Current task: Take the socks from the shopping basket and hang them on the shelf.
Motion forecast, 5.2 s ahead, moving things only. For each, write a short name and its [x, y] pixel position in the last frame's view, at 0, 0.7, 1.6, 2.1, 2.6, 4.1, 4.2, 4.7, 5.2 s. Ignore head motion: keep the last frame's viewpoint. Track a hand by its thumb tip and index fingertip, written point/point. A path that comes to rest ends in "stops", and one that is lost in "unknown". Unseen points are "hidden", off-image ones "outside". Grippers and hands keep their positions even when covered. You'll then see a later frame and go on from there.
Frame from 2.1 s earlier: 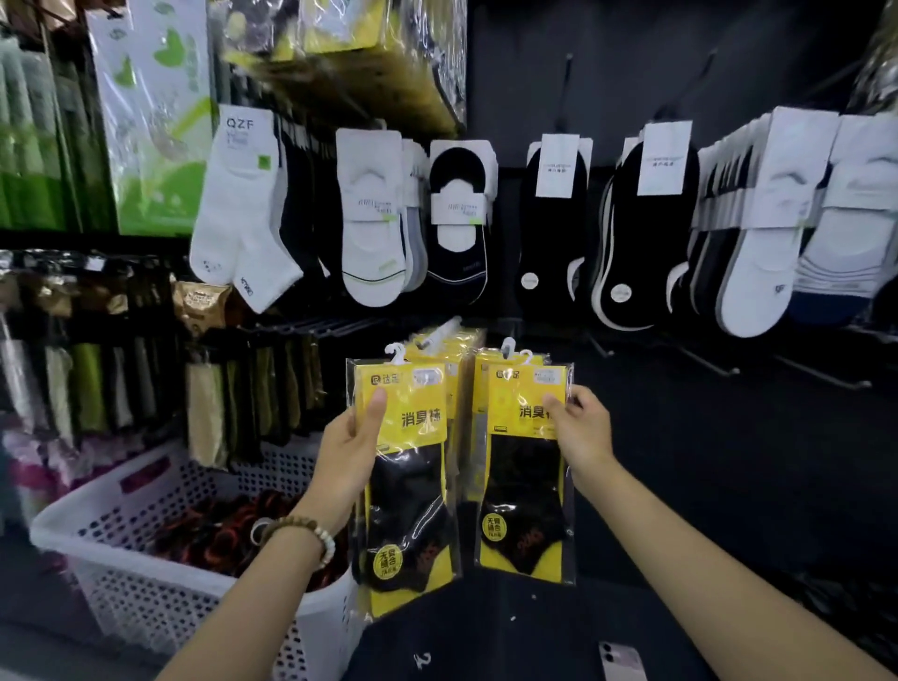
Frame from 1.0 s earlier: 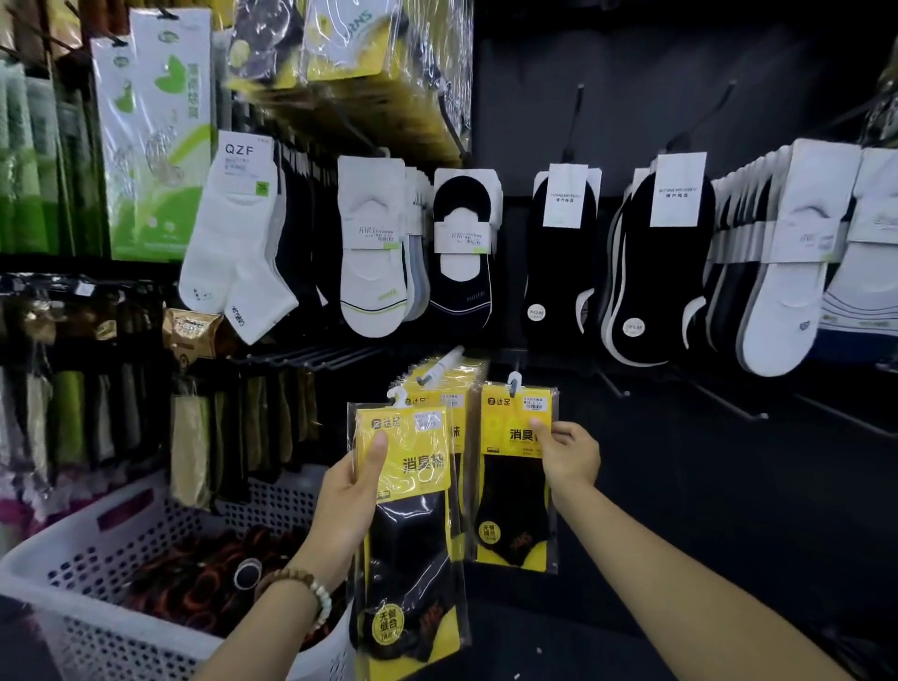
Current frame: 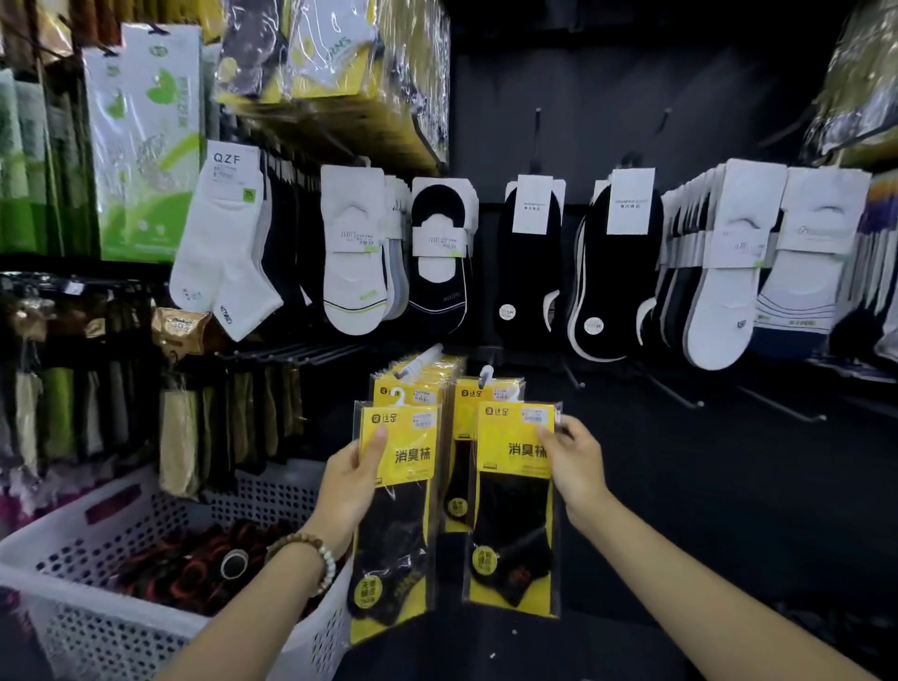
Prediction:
yellow pack of black socks with red logo: [514, 506] [482, 459] hidden hidden hidden hidden hidden hidden hidden
yellow pack of black socks with yellow logo: [394, 517] [396, 523] [493, 490] [488, 459] [477, 430] stops
yellow pack of plain black socks: hidden hidden hidden hidden hidden outside outside [516, 626] [485, 567]
left hand: [385, 423]/[379, 448] [386, 427]/[394, 448] [458, 430]/[446, 416] [471, 445]/[448, 427] outside outside outside [497, 574]/[487, 567] [428, 469]/[448, 489]
right hand: [538, 427]/[533, 421] [515, 424]/[528, 426] [501, 404]/[498, 408] [516, 455]/[525, 454] outside outside outside [563, 578]/[565, 544] [502, 475]/[497, 462]

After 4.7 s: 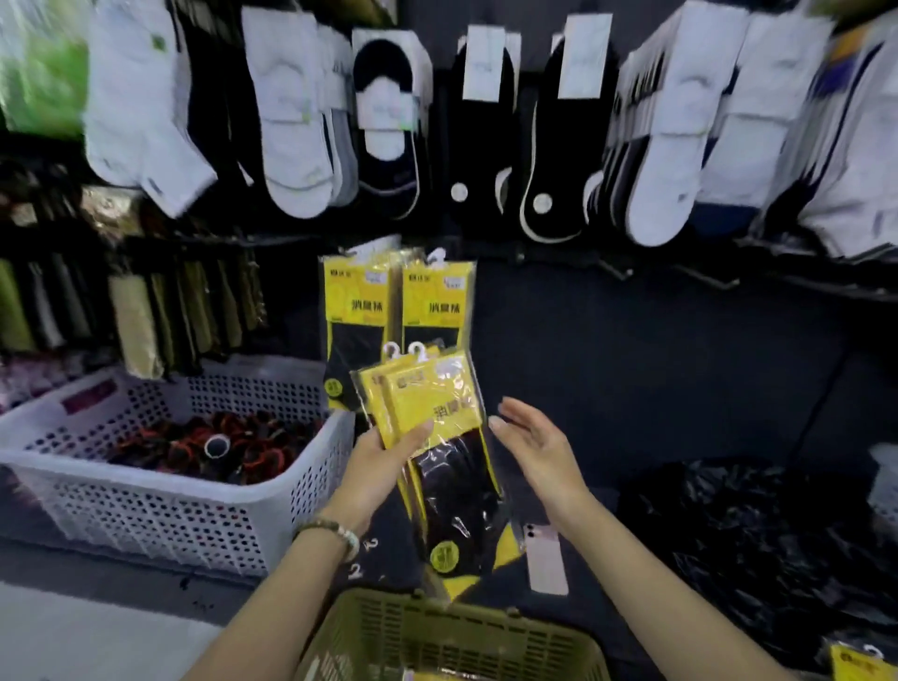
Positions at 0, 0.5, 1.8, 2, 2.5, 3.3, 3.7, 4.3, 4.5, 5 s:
yellow pack of plain black socks: [449, 461] [424, 417] [443, 327] [443, 327] hidden hidden hidden hidden hidden hidden
yellow pack of black socks with white lettering: hidden hidden [387, 385] [407, 392] [439, 371] [437, 341] [437, 341] hidden hidden hidden
yellow pack of black socks with blue logo: hidden hidden hidden hidden [358, 393] [395, 422] [433, 419] [452, 376] [457, 364] [458, 345]
left hand: [432, 419]/[424, 415] [367, 332]/[389, 352] [368, 302]/[374, 331] [387, 305]/[393, 322] [324, 287]/[332, 325] [371, 317]/[382, 324] [415, 317]/[422, 316] [425, 320]/[400, 296] [431, 307]/[407, 286] [441, 330]/[418, 309]
right hand: [489, 422]/[496, 398] [439, 339]/[437, 330] [414, 289]/[411, 292] [423, 300]/[422, 299] [456, 286]/[454, 284] [423, 292]/[422, 296] [447, 295]/[449, 293] [444, 276]/[453, 288] [454, 281]/[459, 288] [482, 331]/[488, 328]

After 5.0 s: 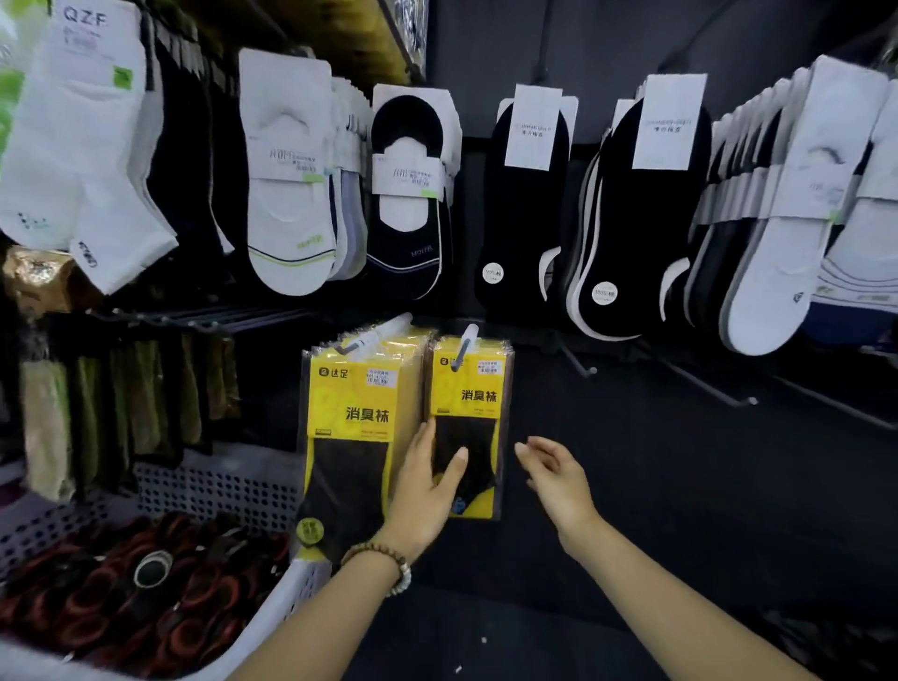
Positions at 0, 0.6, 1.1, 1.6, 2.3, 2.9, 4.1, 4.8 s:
yellow pack of black socks with blue logo: [467, 431] [449, 385] [449, 385] [449, 385] [449, 385] [449, 385] hidden hidden
yellow pack of light grey socks: hidden outside outside outside outside outside [460, 442] [483, 396]
yellow pack of plain black socks: hidden hidden hidden hidden hidden hidden [313, 506] [403, 597]
left hand: [464, 446]/[432, 410] outside outside outside outside [459, 585]/[426, 527] [286, 407]/[301, 409] [369, 454]/[369, 459]
right hand: [516, 445]/[522, 437] outside outside outside outside [501, 520]/[509, 502] [491, 411]/[512, 419] [444, 459]/[447, 456]

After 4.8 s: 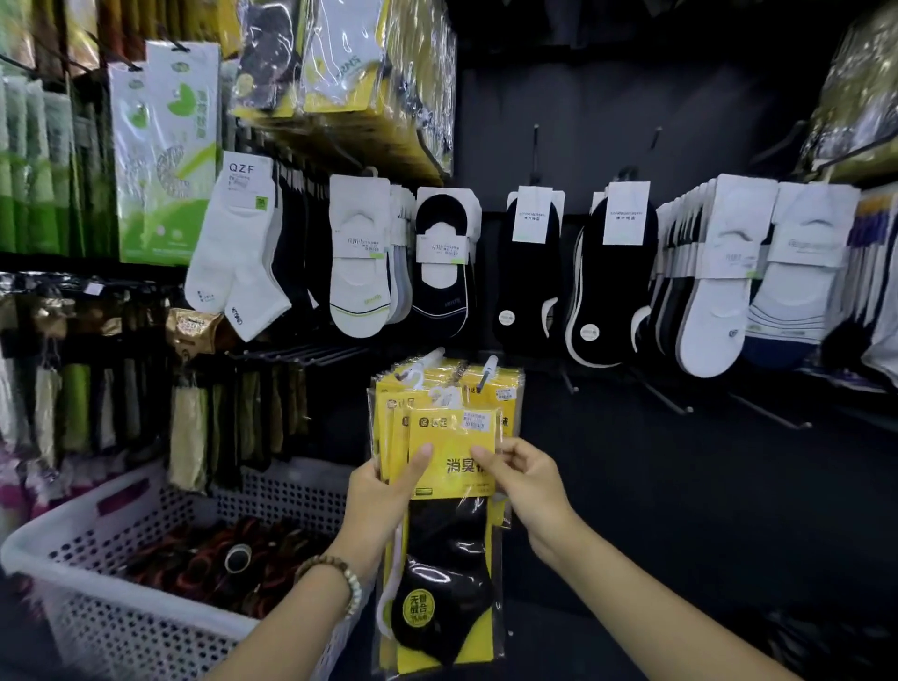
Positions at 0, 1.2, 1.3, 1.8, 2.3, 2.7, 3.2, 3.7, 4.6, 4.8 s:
yellow pack of plain black socks: [449, 534] [484, 448] [480, 450] [491, 411] [491, 411] hidden hidden hidden hidden hidden
yellow pack of white socks with green lettering: hidden [385, 486] [385, 491] [431, 526] [506, 496] [486, 470] [484, 455] hidden hidden hidden
yellow pack of dark grey socks: hidden hidden hidden hidden [377, 489] [398, 476] [418, 495] [495, 493] [487, 453] [485, 452]
left hand: [427, 441]/[424, 450] [366, 410]/[346, 451] [368, 412]/[345, 454] [398, 426]/[411, 465] [360, 411]/[349, 453] [379, 410]/[392, 442] [407, 425]/[418, 455] [472, 433]/[455, 413] [475, 447]/[452, 429] [470, 516]/[451, 489]
right hand: [473, 448]/[475, 448] [512, 427]/[528, 436] [512, 426]/[523, 437] [451, 439]/[454, 440] [529, 424]/[524, 427] [506, 412]/[505, 415] [504, 421]/[502, 427] [515, 409]/[513, 407] [519, 456]/[529, 452] [534, 519]/[543, 502]

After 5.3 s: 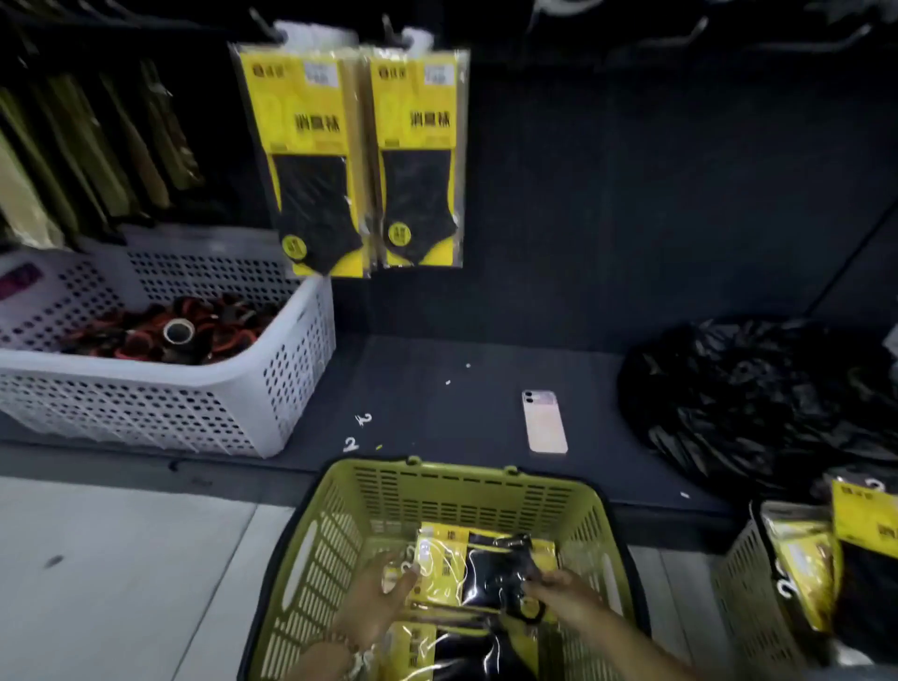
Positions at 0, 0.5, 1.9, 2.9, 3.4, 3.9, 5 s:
yellow pack of plain black socks: [460, 652] [457, 665] [452, 278] [418, 184] [409, 172] [402, 35] hidden
yellow pack of black socks with white lettering: hidden hidden hidden [251, 198] [275, 203] [340, 223] [413, 177]
left hand: [417, 568]/[405, 550] [414, 618]/[398, 614] [435, 240]/[413, 234] [193, 69]/[219, 128] [222, 80]/[231, 137] [304, 69]/[318, 103] [192, 36]/[186, 119]
right hand: [517, 583]/[532, 585] [503, 658]/[518, 659] [530, 248]/[539, 217] [431, 90]/[425, 90] [457, 136]/[469, 145] [362, 79]/[371, 86] [434, 91]/[453, 100]

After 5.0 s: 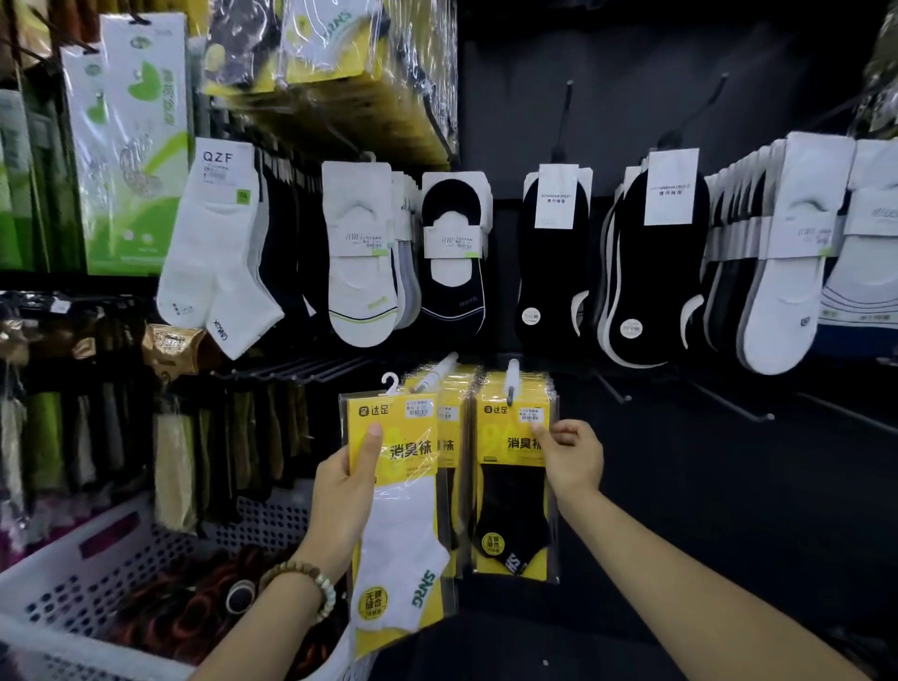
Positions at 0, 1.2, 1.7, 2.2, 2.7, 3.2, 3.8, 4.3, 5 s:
yellow pack of white socks with green lettering: [397, 520] [517, 518] [505, 484] [498, 450] stops
yellow pack of black socks with red logo: hidden hidden hidden hidden outside outside outside outside [529, 648]
left hand: [378, 425]/[356, 477] [487, 456]/[470, 438] [496, 447]/[471, 423] outside/[475, 630] outside outside outside outside [421, 510]/[435, 541]
right hand: [533, 421]/[548, 426] [535, 431]/[535, 445] [532, 434]/[543, 444] [601, 680]/[605, 647] outside outside outside outside/[658, 669] [562, 522]/[550, 508]

